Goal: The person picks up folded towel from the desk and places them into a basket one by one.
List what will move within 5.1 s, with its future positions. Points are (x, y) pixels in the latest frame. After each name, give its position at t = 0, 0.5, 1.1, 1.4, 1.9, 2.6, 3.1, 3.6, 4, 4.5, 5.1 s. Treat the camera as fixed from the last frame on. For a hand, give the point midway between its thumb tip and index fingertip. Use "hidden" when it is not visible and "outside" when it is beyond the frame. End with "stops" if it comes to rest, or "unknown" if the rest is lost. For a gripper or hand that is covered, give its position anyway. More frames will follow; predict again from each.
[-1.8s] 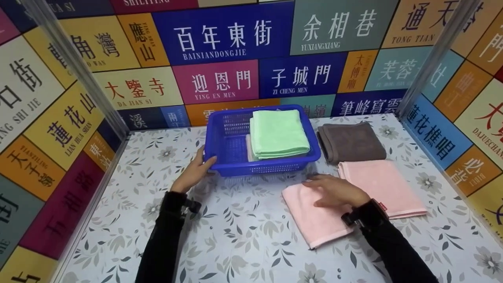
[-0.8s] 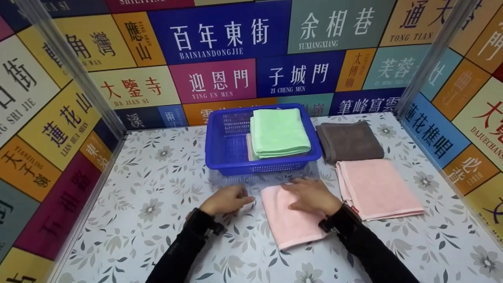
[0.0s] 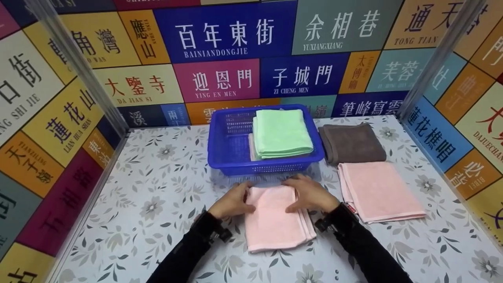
folded pink towel: (277, 218) (277, 218) (273, 205) (260, 176) (243, 142) (238, 143) stops
left hand: (260, 194) (265, 192) (265, 185) (248, 160) (232, 137) (230, 136) (233, 150) (241, 140) (236, 145) (233, 146) (232, 144)
right hand: (289, 193) (286, 193) (285, 181) (277, 152) (261, 123) (251, 137) (253, 148) (249, 143) (262, 143) (273, 143) (375, 158)

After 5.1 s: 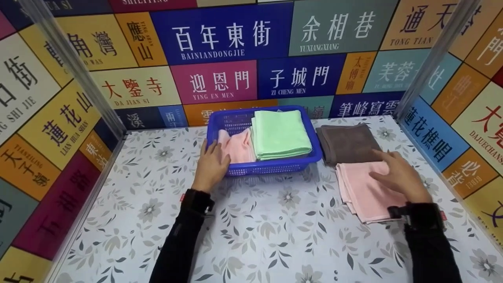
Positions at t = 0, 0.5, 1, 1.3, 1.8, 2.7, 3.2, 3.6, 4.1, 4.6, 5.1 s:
folded pink towel: (376, 191) (373, 192) (322, 201) (290, 207) (289, 207) (291, 207) (291, 197) (284, 181) (247, 141) (234, 136) (235, 141)
left hand: (229, 146) (230, 145) (230, 144) (230, 143) (254, 166) (282, 201) (281, 188) (272, 168) (236, 135) (227, 136) (228, 144)
right hand: (373, 158) (388, 180) (337, 189) (309, 191) (307, 191) (303, 193) (304, 183) (300, 167) (265, 134) (252, 135) (254, 145)

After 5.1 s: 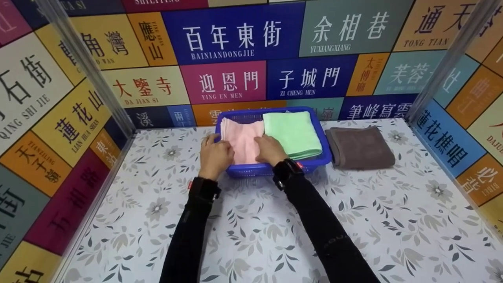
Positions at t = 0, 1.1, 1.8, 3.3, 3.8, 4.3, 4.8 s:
folded brown towel: (360, 148) (360, 148) (357, 147) (371, 192) (349, 202) (298, 205) (290, 205)
left hand: (236, 145) (245, 140) (247, 145) stops
right hand: (262, 146) (285, 118) (355, 143) (384, 178) (358, 187) (313, 190) (304, 190)

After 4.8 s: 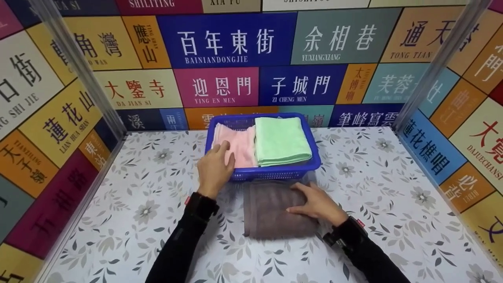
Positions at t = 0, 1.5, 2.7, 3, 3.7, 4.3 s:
folded brown towel: (279, 209) (281, 209) (251, 152) (241, 145) stops
left hand: (238, 150) (277, 202) (241, 149) (229, 140) (224, 138) (231, 146)
right hand: (293, 195) (291, 198) (269, 143) (262, 134) (254, 137) (257, 140)

